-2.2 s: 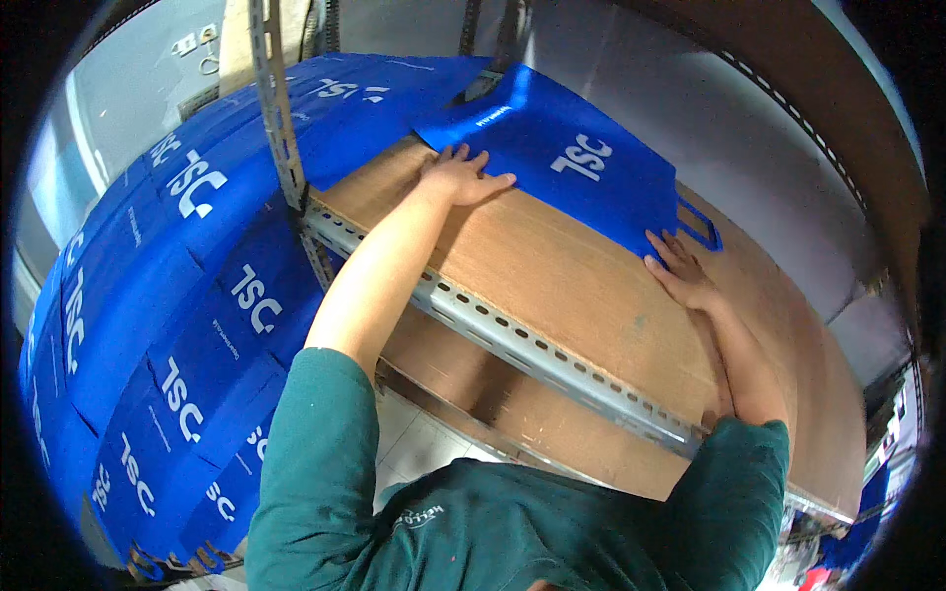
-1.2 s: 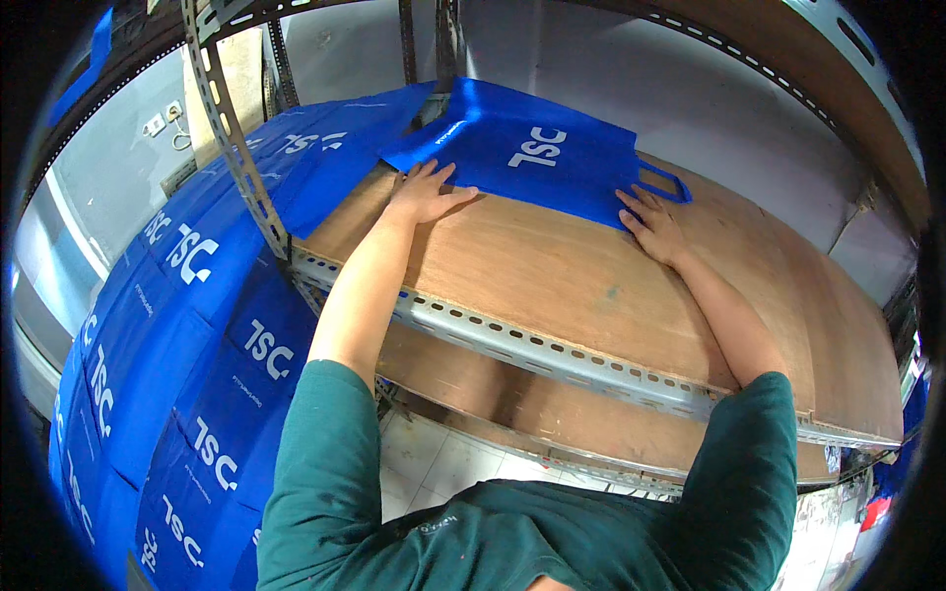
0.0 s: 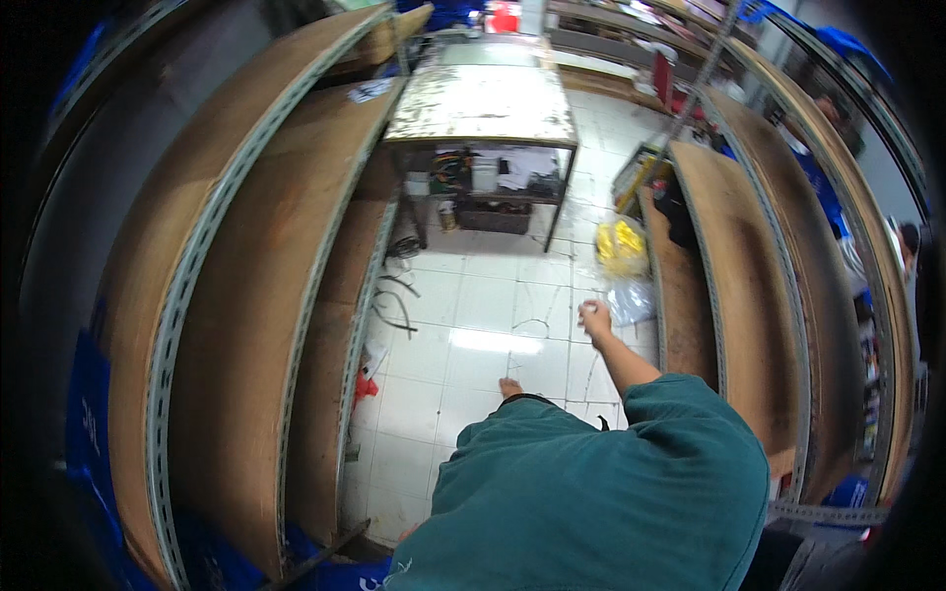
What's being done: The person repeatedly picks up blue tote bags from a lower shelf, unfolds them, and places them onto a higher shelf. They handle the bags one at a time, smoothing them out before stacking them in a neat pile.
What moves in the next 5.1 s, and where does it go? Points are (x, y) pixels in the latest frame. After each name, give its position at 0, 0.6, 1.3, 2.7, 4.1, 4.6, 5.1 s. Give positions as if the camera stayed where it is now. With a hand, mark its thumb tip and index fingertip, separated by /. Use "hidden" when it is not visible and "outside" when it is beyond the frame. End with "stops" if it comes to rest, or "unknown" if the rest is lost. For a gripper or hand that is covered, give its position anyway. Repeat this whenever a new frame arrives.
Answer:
blue TSC tote bag: hidden hidden (798, 178) (691, 63) (420, 204) (137, 203) (94, 274)
left hand: (425, 523)/(419, 522) (343, 442)/(338, 444) (519, 338)/(507, 329) (579, 165)/(602, 162) (250, 302)/(227, 215) (60, 363)/(40, 325) (80, 401)/(81, 404)
right hand: (579, 307)/(583, 303) (802, 222)/(803, 221) (778, 236)/(801, 220) (778, 27)/(773, 11) (610, 114)/(566, 78) (229, 67)/(219, 51) (140, 194)/(129, 181)

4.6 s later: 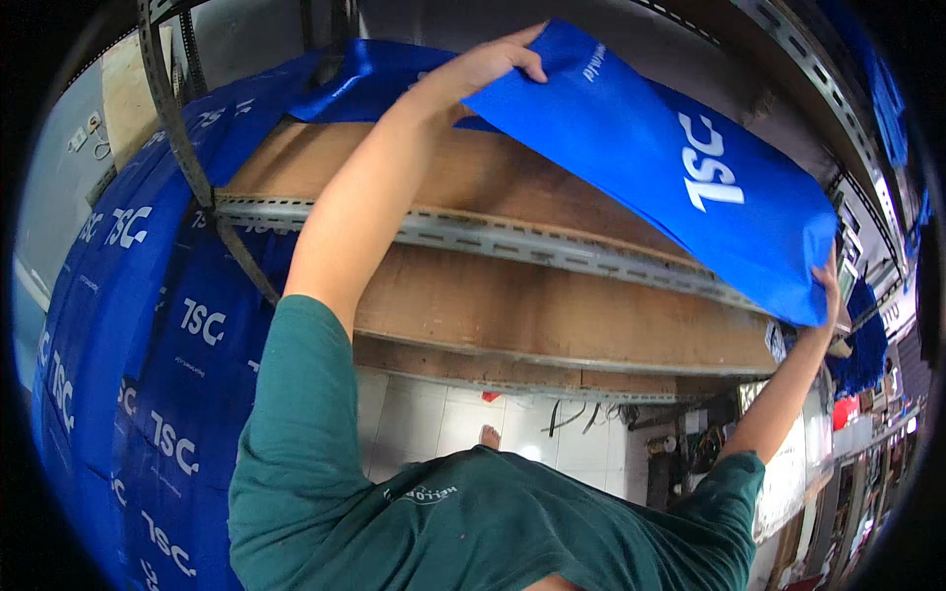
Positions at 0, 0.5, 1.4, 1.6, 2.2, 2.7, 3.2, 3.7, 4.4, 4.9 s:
blue TSC tote bag: (680, 163) (572, 83) (552, 111) (548, 109) (555, 111) (547, 108) (558, 102) stops
left hand: (532, 77)/(557, 34) (450, 76)/(445, 76) (457, 138)/(457, 128) (456, 133)/(454, 129) (454, 133)/(453, 129) (456, 131)/(455, 116) (435, 358)/(423, 339) (362, 470)/(353, 462) (482, 457)/(483, 441) (569, 581)/(577, 566)
right hand: (818, 270)/(821, 233) (669, 144)/(672, 121) (656, 161)/(653, 145) (649, 157)/(649, 138) (640, 156)/(647, 140) (627, 144)/(636, 133) (649, 105)/(652, 91) (787, 352)/(793, 323) unknown

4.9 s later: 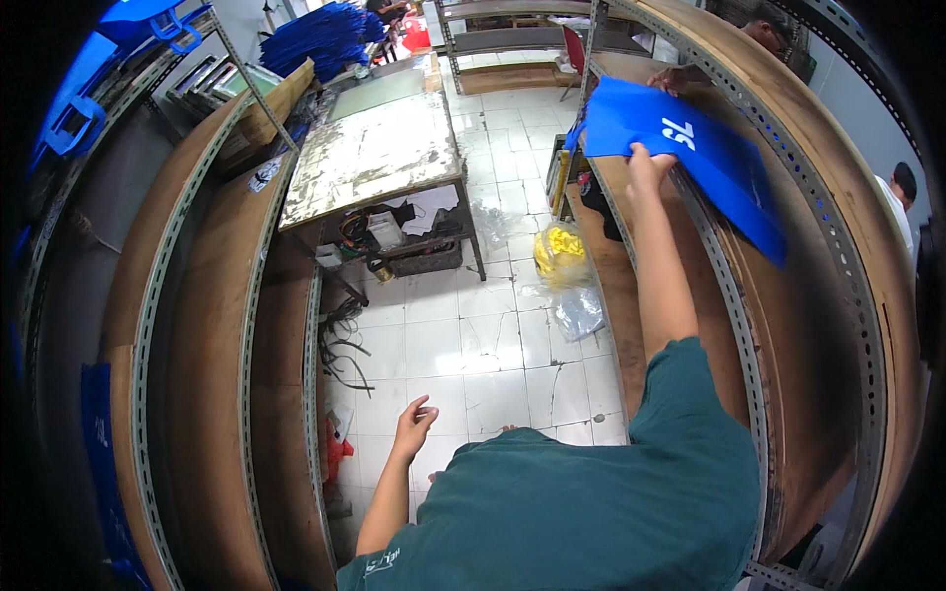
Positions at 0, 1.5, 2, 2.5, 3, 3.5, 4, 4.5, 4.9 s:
blue TSC tote bag: (683, 143) (369, 270) (162, 486) (157, 580) (169, 582) (164, 570) (168, 568) (168, 568) (162, 550)
left hand: (436, 413)/(427, 400) (249, 346)/(240, 333) outside/(181, 590) unknown
right hand: (629, 145)/(662, 141) (531, 123)/(505, 102) (133, 208)/(117, 202) (81, 434)/(74, 436) (115, 470)/(112, 476) (115, 466)/(115, 474) (117, 467)/(117, 470) (121, 477)/(118, 471) (84, 471)/(74, 468)

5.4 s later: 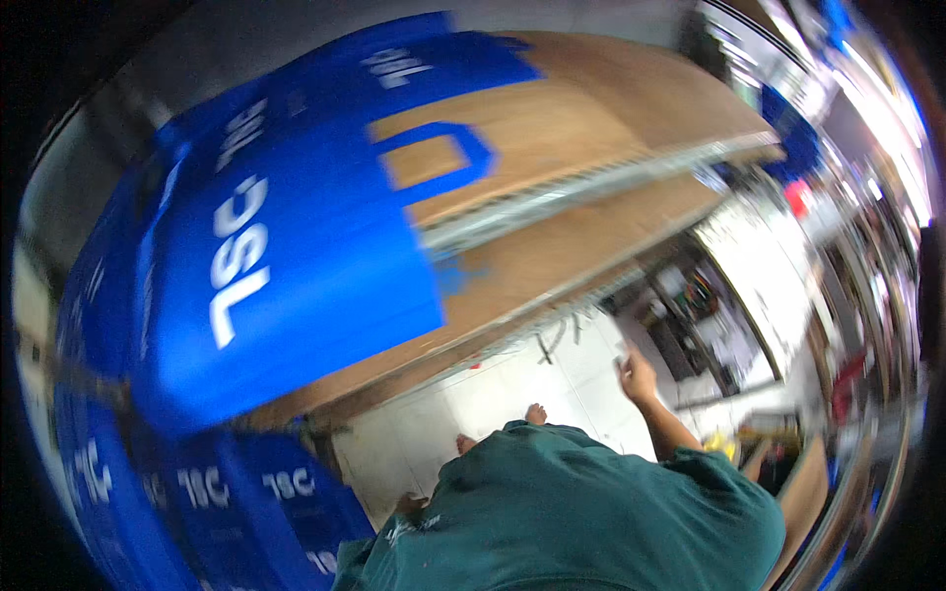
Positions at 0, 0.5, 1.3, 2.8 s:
left hand: (422, 495)/(407, 486) (443, 390)/(432, 379) (577, 439)/(569, 420) (638, 509)/(624, 512)
right hand: (622, 368)/(627, 353) (736, 444)/(738, 442) (801, 589)/outside (793, 559)/(811, 560)

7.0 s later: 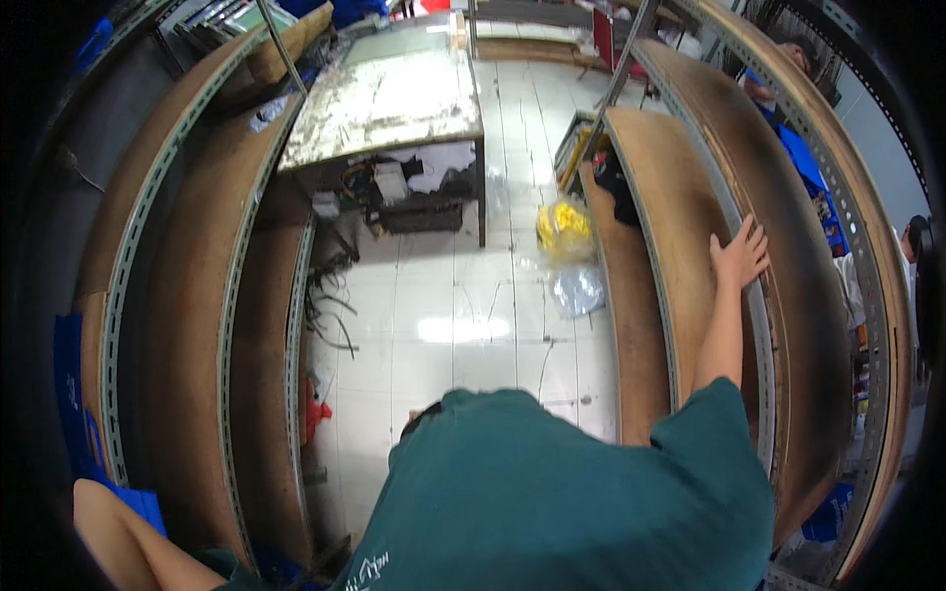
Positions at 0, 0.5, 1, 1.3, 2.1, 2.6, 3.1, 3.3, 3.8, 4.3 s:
right hand: (718, 241)/(752, 216) (721, 240)/(753, 215) (725, 239)/(756, 216) (722, 242)/(751, 220) (719, 241)/(752, 220) (730, 260)/(770, 242) (743, 311)/(791, 297) (736, 327)/(787, 312) (734, 334)/(788, 318) (740, 335)/(790, 319)

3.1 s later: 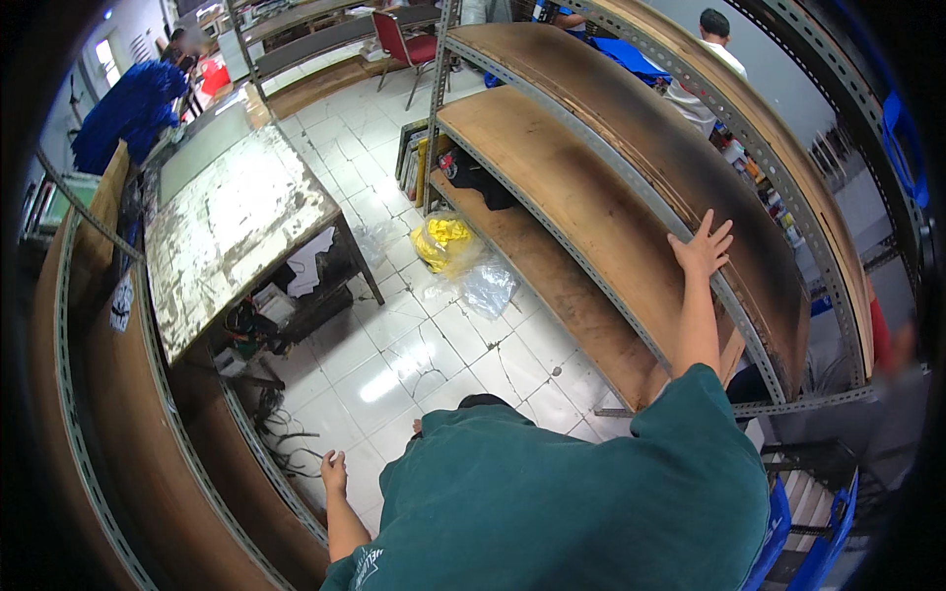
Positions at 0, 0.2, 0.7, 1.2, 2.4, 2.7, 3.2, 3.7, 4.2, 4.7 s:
left hand: (343, 454)/(336, 452) (337, 446)/(329, 444) (352, 430)/(343, 426) (358, 455)/(346, 451) (365, 458)/(356, 456) (363, 459)/(352, 458) (363, 458)/(354, 454) (361, 443)/(351, 438) (368, 446)/(359, 441) (368, 467)/(359, 464)
right hand: (670, 245)/(705, 211) (671, 260)/(707, 224) stops

